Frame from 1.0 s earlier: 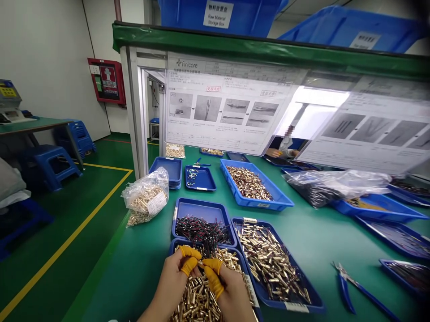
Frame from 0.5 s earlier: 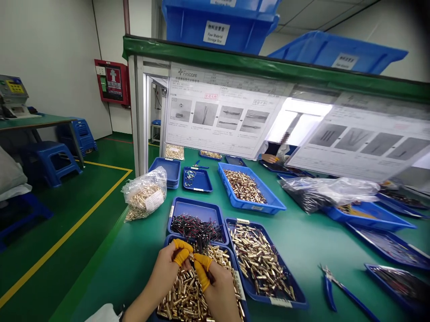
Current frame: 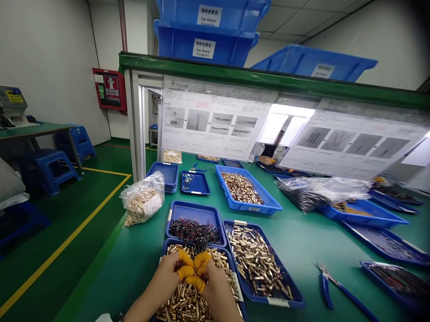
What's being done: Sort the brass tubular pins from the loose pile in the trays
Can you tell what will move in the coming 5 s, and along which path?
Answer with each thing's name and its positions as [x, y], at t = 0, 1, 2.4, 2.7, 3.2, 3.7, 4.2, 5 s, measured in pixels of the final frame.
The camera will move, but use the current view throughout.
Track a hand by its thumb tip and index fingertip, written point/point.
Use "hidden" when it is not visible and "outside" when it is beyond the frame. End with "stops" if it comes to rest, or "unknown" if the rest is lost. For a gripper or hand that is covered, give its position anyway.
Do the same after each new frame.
left hand: [193, 268]/[191, 270] [182, 294]/[186, 282] [183, 277]/[194, 275] [195, 267]/[201, 268] [193, 263]/[195, 268] [194, 258]/[194, 261] [193, 252]/[192, 254] [193, 266]/[194, 271]
right hand: [192, 274]/[193, 270] [213, 278]/[216, 278] [217, 251]/[218, 254] [204, 257]/[205, 260] [196, 265]/[198, 276] [196, 265]/[200, 275] [197, 265]/[201, 276] [193, 269]/[198, 271]

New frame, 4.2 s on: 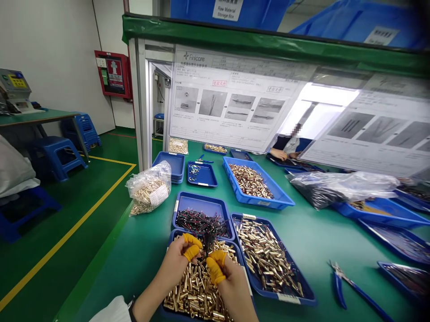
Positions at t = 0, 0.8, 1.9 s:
left hand: [202, 245]/[201, 247] [201, 259]/[203, 264] [199, 261]/[206, 261]

